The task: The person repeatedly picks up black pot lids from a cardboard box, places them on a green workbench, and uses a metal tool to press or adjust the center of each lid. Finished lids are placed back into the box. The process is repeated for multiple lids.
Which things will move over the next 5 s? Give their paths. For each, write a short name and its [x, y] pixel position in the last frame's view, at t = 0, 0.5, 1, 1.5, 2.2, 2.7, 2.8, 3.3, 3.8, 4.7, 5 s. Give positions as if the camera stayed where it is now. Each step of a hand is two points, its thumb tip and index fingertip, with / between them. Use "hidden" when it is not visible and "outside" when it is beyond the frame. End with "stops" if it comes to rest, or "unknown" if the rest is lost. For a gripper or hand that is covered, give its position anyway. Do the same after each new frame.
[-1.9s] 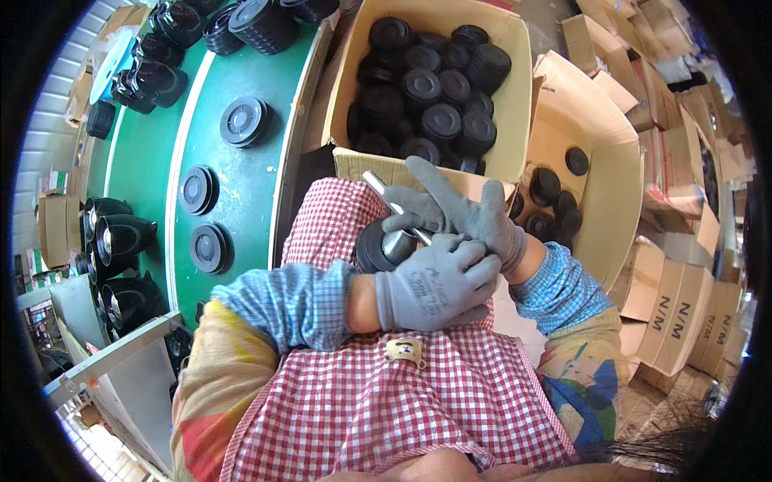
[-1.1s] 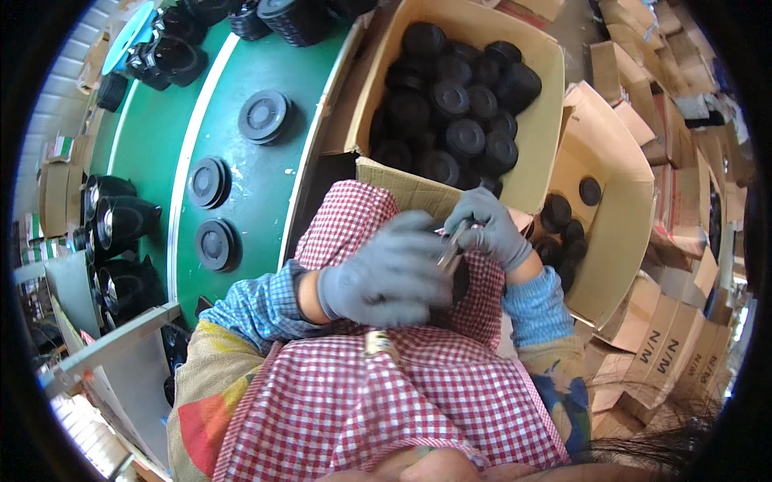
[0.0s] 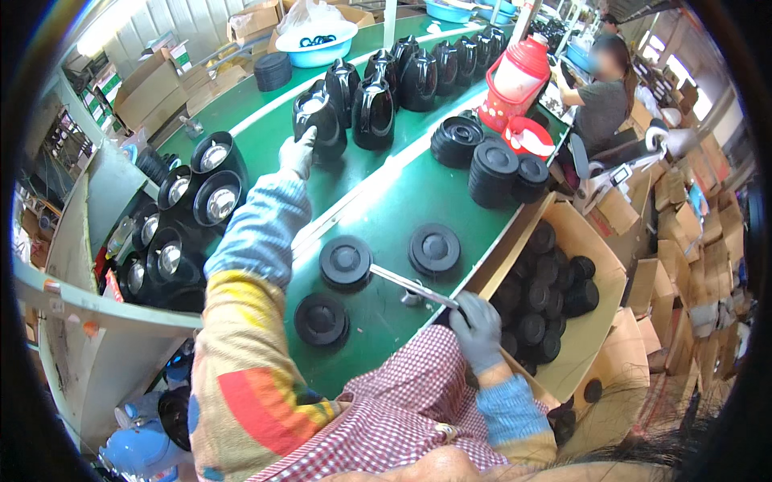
black thermos jug: [221, 202] [221, 202] [277, 224] [493, 405] [489, 423] [480, 424] [480, 424] [480, 424] [466, 439] [480, 442] [492, 439]
round black lid: [434, 247] [434, 247] [434, 247] [434, 247] [434, 247] [430, 233] [428, 231] [534, 425] [507, 441] [514, 439] [523, 437]
left hand: [314, 128]/[308, 137] [291, 198]/[272, 169] [277, 260]/[272, 244] [491, 442]/[514, 424] [471, 447]/[487, 439] [418, 263]/[435, 224] [412, 245]/[427, 219] [520, 432]/[542, 404] [514, 429]/[516, 428] [506, 452]/[539, 398] [500, 467]/[537, 414]
right hand: [455, 313]/[460, 299] [515, 385]/[513, 378] [515, 400]/[518, 387] [514, 400]/[514, 376] [499, 428]/[505, 409] [534, 417]/[537, 405] [551, 409]/[553, 398] [564, 424]/[532, 410] [514, 438]/[514, 442] [523, 438]/[526, 412] [532, 432]/[546, 402]

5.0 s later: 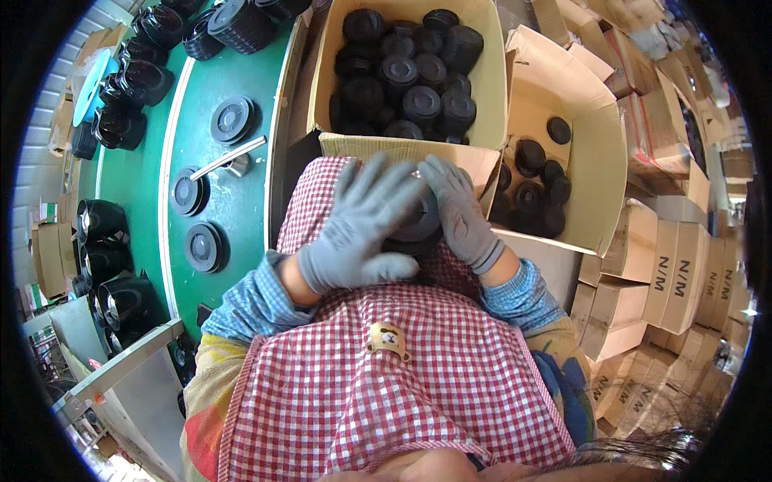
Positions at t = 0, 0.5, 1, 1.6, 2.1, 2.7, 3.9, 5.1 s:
metal T-handle tool: [232, 158] [232, 158] [232, 158] [232, 158] [232, 158] [234, 160] [358, 159] [415, 205]
black thermos jug: [408, 241] [398, 252] [397, 243] [388, 250] [391, 250] [407, 246] stops
round black lid: [410, 217] [399, 216] [399, 212] [390, 218] [392, 222] [410, 225] stops
left hand: [418, 272]/[415, 179] [395, 223]/[386, 159] [396, 187]/[409, 177] [411, 204]/[425, 202] [411, 211]/[431, 206] [218, 175]/[209, 160] [305, 167]/[307, 161] [402, 224]/[399, 206]
right hand: [422, 204]/[419, 158] [417, 262]/[404, 208] [429, 253]/[394, 185] [409, 261]/[364, 226] [425, 257]/[376, 207] [454, 163]/[455, 124] [440, 246]/[447, 171] [436, 205]/[435, 188]

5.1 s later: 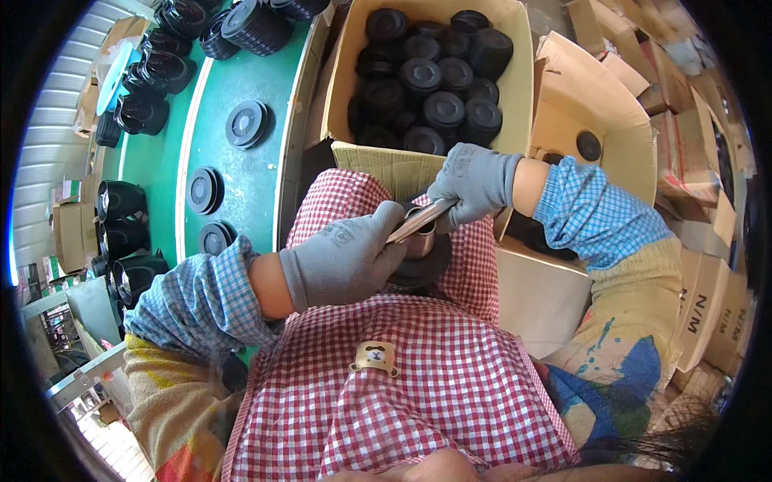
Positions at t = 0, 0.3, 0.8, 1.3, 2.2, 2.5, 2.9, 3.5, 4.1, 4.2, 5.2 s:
metal T-handle tool: [417, 225] [413, 219] [405, 228] [425, 234] [416, 234] [407, 223] [407, 224] [421, 222] [415, 235] [403, 246] [400, 229]
left hand: [397, 249]/[397, 228] [393, 231]/[395, 217] [389, 255]/[391, 230] [425, 254]/[411, 244] [400, 233]/[401, 225] [400, 214]/[398, 214] [407, 190]/[397, 197] [437, 166]/[432, 160] [340, 173]/[356, 124] [360, 183]/[379, 143] [371, 248]/[372, 225]
right hand: [441, 224]/[443, 205] [440, 237]/[408, 209] [427, 232]/[402, 209] [443, 245]/[417, 216] [435, 251]/[420, 218] [434, 245]/[409, 204] [429, 251]/[416, 215] [426, 243]/[420, 208] [444, 246]/[427, 191] [440, 248]/[418, 196] [440, 235]/[407, 210]

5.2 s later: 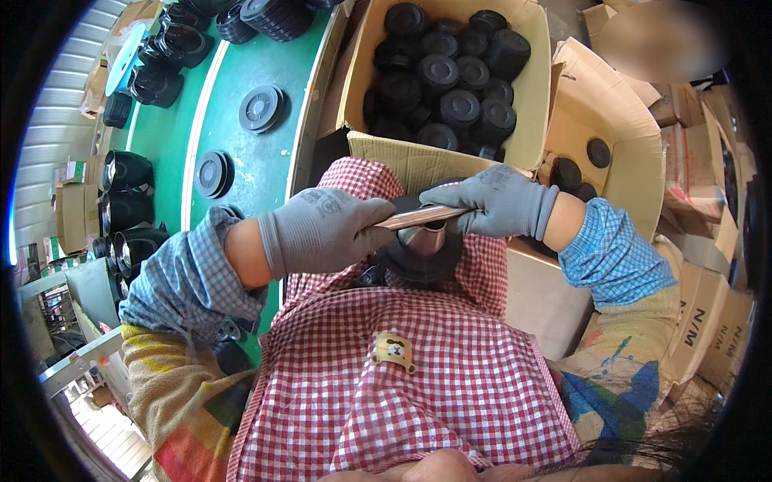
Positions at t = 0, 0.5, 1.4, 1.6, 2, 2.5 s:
metal T-handle tool: [421, 221] [428, 227] [438, 235] [441, 233] [450, 217] [285, 157]
round black lid: [422, 243] [422, 243] [422, 243] [422, 243] [422, 243] [452, 274]
left hand: [390, 238]/[390, 215] [400, 255]/[399, 233] [405, 243]/[432, 226] [406, 236]/[430, 231] [374, 198]/[371, 170] [380, 302]/[380, 281]
right hand: [455, 230]/[423, 203] [459, 221]/[425, 209] [445, 269]/[424, 217] [444, 271]/[441, 222] [461, 246]/[452, 198] [301, 181]/[299, 152]

